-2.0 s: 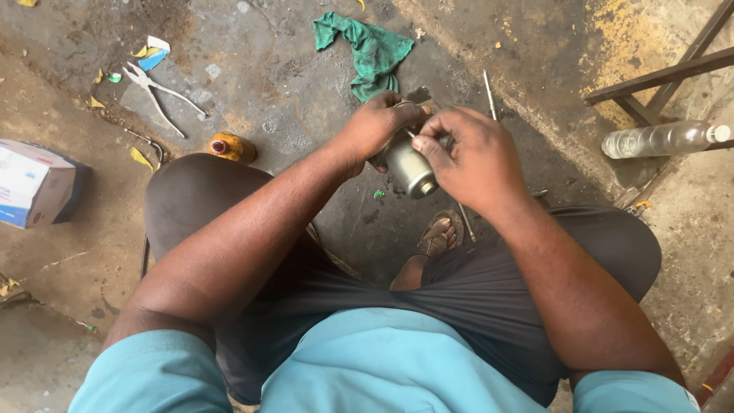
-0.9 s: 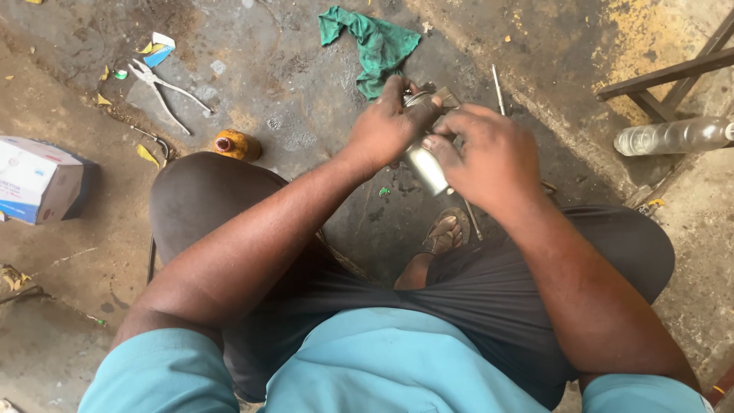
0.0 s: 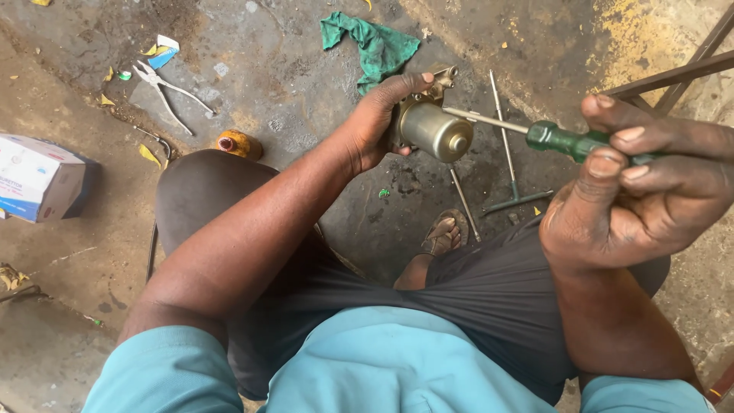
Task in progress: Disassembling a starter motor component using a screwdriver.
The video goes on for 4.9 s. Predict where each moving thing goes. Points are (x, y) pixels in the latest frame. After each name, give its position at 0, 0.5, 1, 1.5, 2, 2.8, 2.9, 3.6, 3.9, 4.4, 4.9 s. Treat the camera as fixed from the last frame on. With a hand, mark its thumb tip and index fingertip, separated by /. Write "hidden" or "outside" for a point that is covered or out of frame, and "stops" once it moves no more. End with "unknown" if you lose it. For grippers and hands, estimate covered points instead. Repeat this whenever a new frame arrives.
metal starter motor: (432, 124) (431, 138) (433, 138) (429, 130) (428, 130) (407, 97) stops
green-handled screwdriver: (545, 135) (520, 140) (507, 141) (499, 131) (507, 118) (496, 93) (495, 93) (496, 93) (493, 91) (493, 93) (491, 97)
left hand: (423, 76)/(429, 92) (425, 96)/(432, 95) (429, 94)/(435, 94) (421, 90)/(429, 97) (421, 90)/(428, 96) (389, 61)/(377, 61) (390, 62)/(374, 59) (390, 62)/(373, 59) (388, 61)/(367, 57) (389, 60)/(367, 53) (389, 63)/(363, 53)
right hand: (600, 149)/(637, 155) (560, 168)/(598, 184) (541, 166)/(577, 179) (524, 144)/(558, 148) (537, 126)/(579, 117) (537, 108)/(564, 90) (536, 97)/(558, 92) (534, 111)/(559, 93) (533, 107)/(559, 99) (530, 109)/(554, 106) (527, 115)/(552, 108)

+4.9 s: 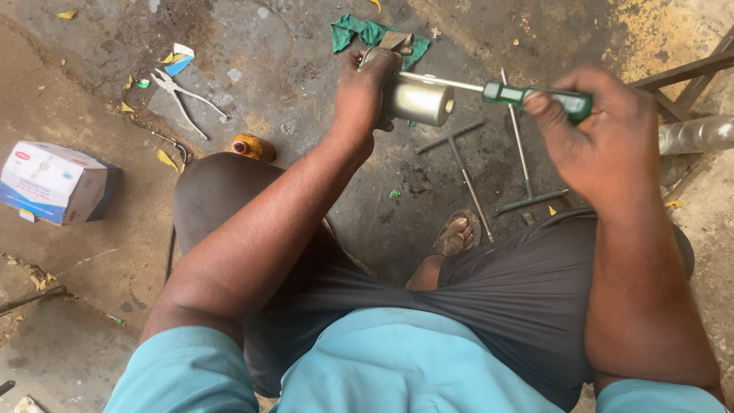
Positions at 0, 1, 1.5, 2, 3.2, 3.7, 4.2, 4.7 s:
metal starter motor: (411, 95) (410, 94) (409, 93) (396, 80) (394, 81) (394, 84) stops
green-handled screwdriver: (495, 93) (493, 98) (489, 111) (460, 119) (471, 128) (464, 134) (453, 142) (446, 144)
left hand: (394, 62)/(370, 53) (393, 61)/(365, 50) (395, 63)/(365, 44) (389, 52)/(365, 22) (384, 51)/(367, 17) (384, 50)/(369, 12) stops
right hand: (532, 109)/(559, 102) (525, 112)/(549, 99) (494, 136)/(519, 116) (470, 139)/(482, 133) (453, 151)/(463, 133) (455, 148)/(466, 127) (453, 150)/(453, 128) (452, 156)/(441, 121)

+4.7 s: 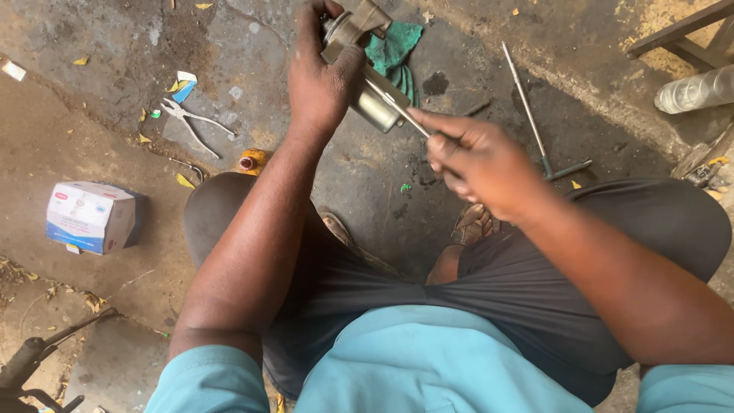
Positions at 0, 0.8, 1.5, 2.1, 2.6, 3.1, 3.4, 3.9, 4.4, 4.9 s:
metal starter motor: (367, 83) (366, 84) (359, 79) (342, 57) (353, 72) (355, 74) (361, 77) (360, 76) (367, 69) (408, 92)
green-handled screwdriver: (424, 132) (412, 110) (400, 105) (433, 108) (466, 106) (452, 106) (419, 93) (435, 101) (472, 82) (472, 80)
left hand: (348, 51)/(333, 9) (347, 52)/(332, 10) (337, 51)/(319, 9) (314, 33)/outside (323, 57)/outside (330, 57)/outside (340, 54)/(328, 6) (338, 51)/(326, 14) (338, 35)/(337, 27) (382, 55)/(384, 53)
right hand: (432, 143)/(416, 108) (424, 143)/(420, 111) (418, 143)/(408, 107) (425, 121)/(412, 93) (455, 118)/(449, 89) (447, 126)/(444, 97) (439, 137)/(437, 111) (441, 117)/(428, 94) (468, 102)/(464, 67) (434, 109)/(463, 75)

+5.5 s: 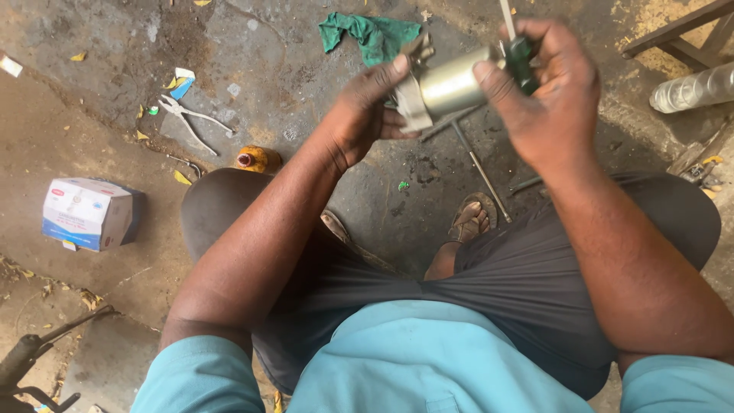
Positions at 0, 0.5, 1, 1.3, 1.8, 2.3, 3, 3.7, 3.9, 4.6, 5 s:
metal starter motor: (442, 87) (463, 124) (454, 113) (404, 41) outside (335, 5) (342, 14) (331, 9) stops
green-handled screwdriver: (516, 48) (517, 45) (513, 32) (522, 41) (421, 116) (425, 123) (430, 90) (428, 113) (421, 106) (431, 120) (432, 119)
left hand: (400, 63)/(409, 72) (448, 120)/(444, 108) (448, 133)/(438, 86) (401, 77)/(412, 52) outside/(343, 0) (309, 4)/(363, 7) (333, 19)/(364, 20) (319, 11)/(358, 13) (323, 12)/(357, 13) (323, 12)/(354, 13) (325, 14)/(349, 17)
right hand: (479, 70)/(500, 52) (475, 71)/(506, 36) (495, 44)/(500, 18) (514, 40)/(505, 18) (421, 133)/(411, 105) (434, 122)/(405, 112) (427, 125)/(426, 80) (445, 113)/(422, 102) (427, 131)/(422, 100) (429, 131)/(426, 113) (433, 126)/(431, 113)

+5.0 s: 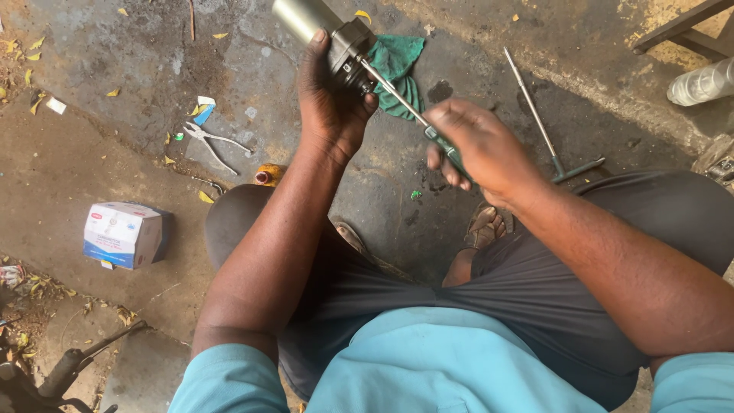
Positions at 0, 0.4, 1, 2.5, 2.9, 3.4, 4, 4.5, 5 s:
metal starter motor: (331, 36) (330, 37) (330, 35) (331, 36) (330, 35) (375, 50) (403, 64) (412, 71) (406, 74)
green-handled screwdriver: (428, 130) (426, 129) (424, 132) (424, 126) (429, 128) (461, 107) (465, 113) (459, 118) (451, 132)
left hand: (320, 40)/(347, 39) (319, 41)/(348, 41) (319, 39)/(349, 40) (322, 39)/(354, 42) (323, 40)/(352, 42) (366, 63)/(384, 57) (402, 81)/(399, 66) (406, 87)/(396, 61) (404, 90)/(393, 67)
right hand: (429, 135)/(427, 123) (437, 126)/(425, 122) (426, 137)/(427, 115) (434, 133)/(424, 122) (423, 145)/(427, 127) (434, 117)/(424, 120) (437, 113)/(427, 125) (419, 138)/(430, 138) (421, 136)/(414, 142)

